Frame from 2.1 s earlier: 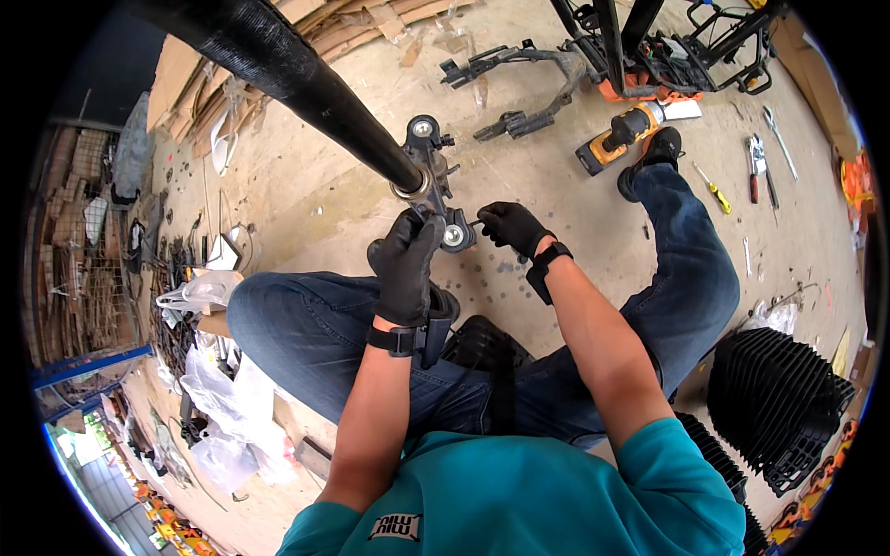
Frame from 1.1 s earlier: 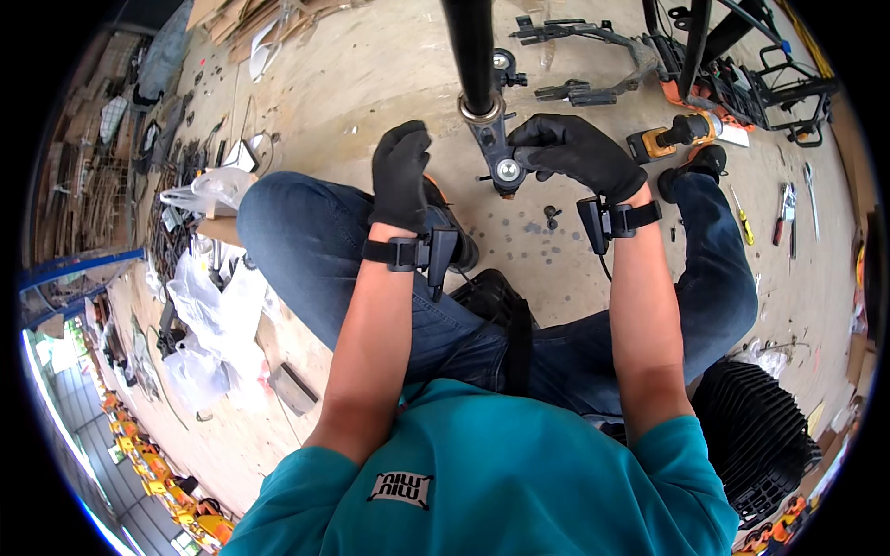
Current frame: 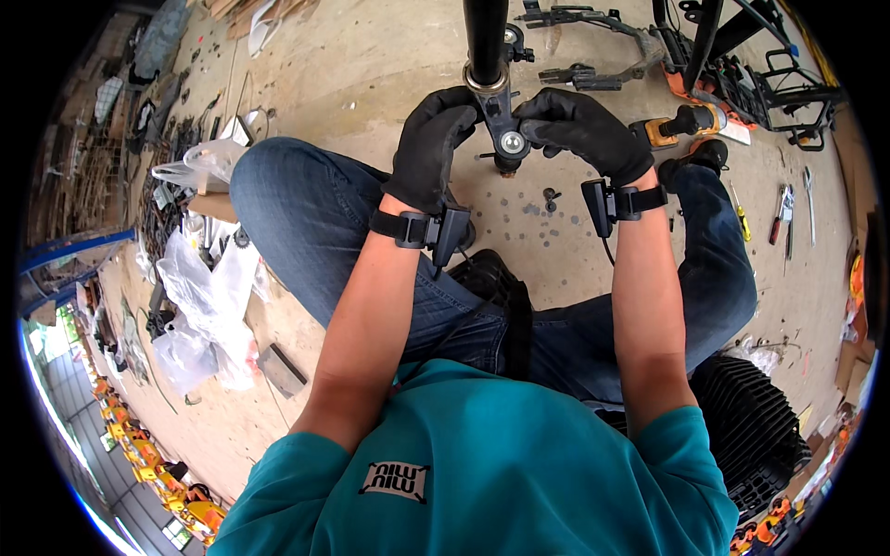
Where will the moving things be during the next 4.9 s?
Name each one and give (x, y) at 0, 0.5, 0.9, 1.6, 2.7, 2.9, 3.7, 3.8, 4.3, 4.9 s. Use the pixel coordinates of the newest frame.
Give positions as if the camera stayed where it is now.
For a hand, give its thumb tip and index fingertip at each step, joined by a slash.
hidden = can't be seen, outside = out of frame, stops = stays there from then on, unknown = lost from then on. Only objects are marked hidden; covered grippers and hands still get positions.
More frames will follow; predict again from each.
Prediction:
black front fork assembly with steering tube: (488, 81) (488, 80) (484, 81) (463, 84) (467, 86) (466, 87) (477, 83) (472, 85) stops
small dark bolt with blue tip: (558, 195) (558, 195) (558, 195) (558, 195) (549, 202) (547, 203) (572, 196) (572, 165) (570, 127) (573, 116)
left hand: (462, 109)/(473, 96) (465, 103)/(496, 101) (498, 134)/(514, 118) (493, 132)/(501, 122) (488, 129)/(506, 128) (488, 125)/(505, 127) (494, 119)/(509, 125) (493, 118)/(508, 125) (488, 122)/(504, 126) (489, 129)/(503, 126)
right hand: (533, 131)/(520, 120) (530, 133)/(518, 121) (534, 133)/(517, 121) (554, 200)/(557, 203) (544, 199)/(547, 196) (542, 199)/(548, 202) (565, 187)/(570, 189) (568, 164)/(568, 169) (552, 155)/(545, 142) (550, 145)/(542, 131)

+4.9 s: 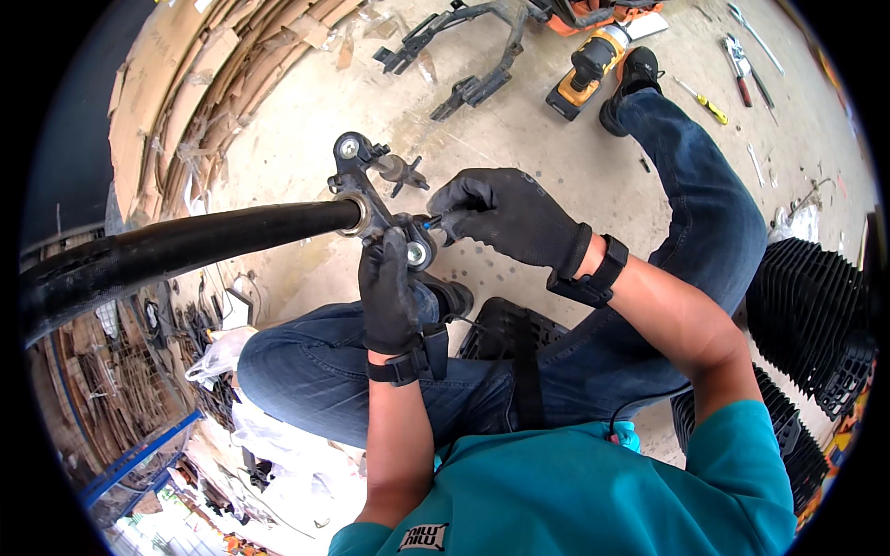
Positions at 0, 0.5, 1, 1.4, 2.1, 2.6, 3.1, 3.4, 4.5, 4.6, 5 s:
left hand: (398, 240)/(412, 224) (401, 244)/(411, 223) (403, 242)/(410, 221) (407, 245)/(415, 225) (408, 243)/(413, 224) (410, 239)/(417, 222) (417, 243)/(413, 221) (421, 239)/(417, 220) (416, 238)/(419, 229) (414, 242)/(415, 231) (398, 234)/(415, 220)
right hand: (455, 224)/(442, 212) (440, 225)/(431, 217) (443, 231)/(428, 217) (440, 231)/(423, 217) (439, 226)/(434, 222) (434, 215)/(439, 219) (429, 187)/(430, 188) (331, 59)/(326, 49) (331, 99)/(328, 97) (379, 79)/(383, 85) (469, 233)/(458, 194)

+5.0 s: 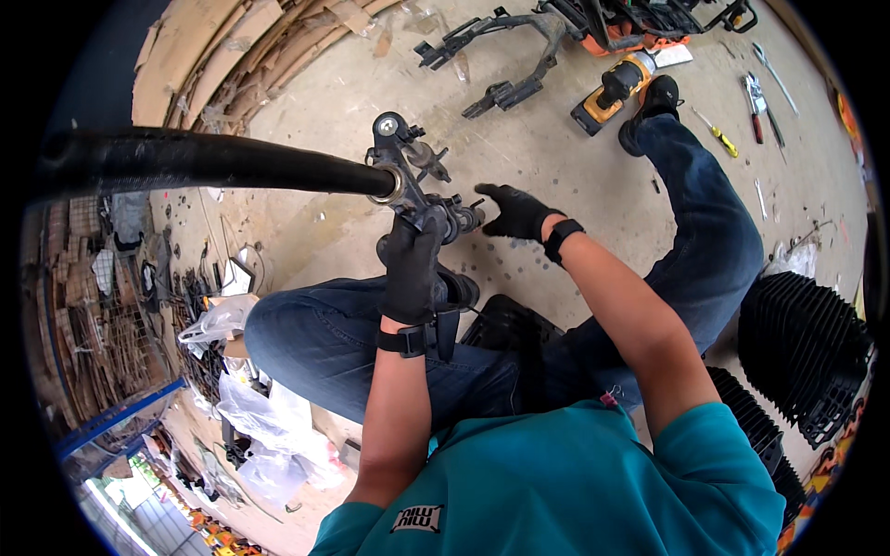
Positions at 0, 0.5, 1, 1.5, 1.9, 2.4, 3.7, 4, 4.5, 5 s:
black front fork assembly with steering tube: (391, 183) (404, 174) (408, 174) (405, 168) (399, 177) (394, 175) (381, 206) (393, 188) (385, 181) (380, 186)
small dark bolt with blue tip: (655, 185) (655, 185) (655, 185) (655, 185) (655, 185) (655, 185) hidden hidden (471, 202) (458, 200)
left hand: (428, 212)/(444, 203) (441, 222)/(443, 191) (454, 228)/(448, 189) (453, 227)/(450, 189) (447, 228)/(447, 192) (432, 211)/(441, 192) (439, 238)/(438, 214) (435, 223)/(439, 202) (425, 218)/(435, 201) (428, 221)/(432, 204)
right hand: (486, 227)/(479, 190) (476, 232)/(466, 199) (437, 146)/(448, 143) (425, 164)/(426, 145) (468, 191)/(461, 188) (462, 200)/(459, 190) (642, 198)/(644, 198) (570, 179)/(571, 174) (489, 201)/(482, 196) (478, 205)/(465, 194)

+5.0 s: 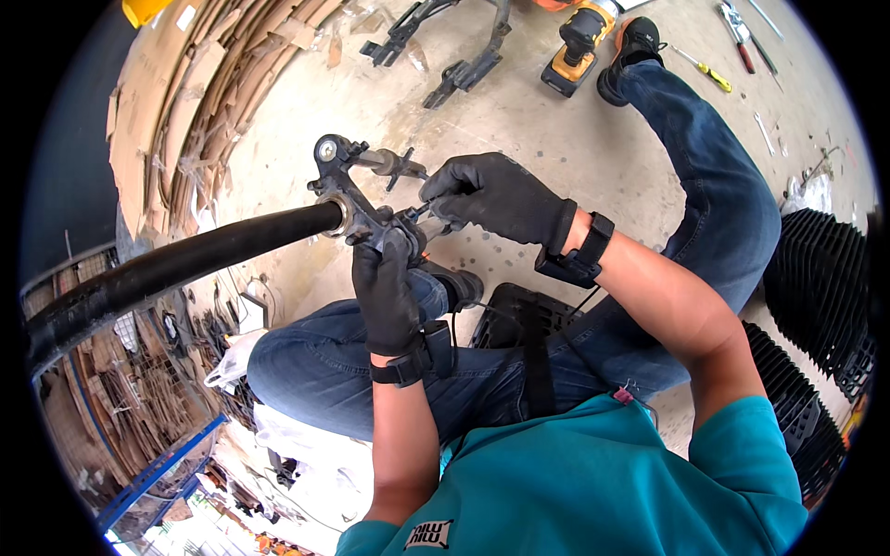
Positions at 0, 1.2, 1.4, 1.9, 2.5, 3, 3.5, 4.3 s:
small dark bolt with blue tip: (421, 208) (387, 221) stops

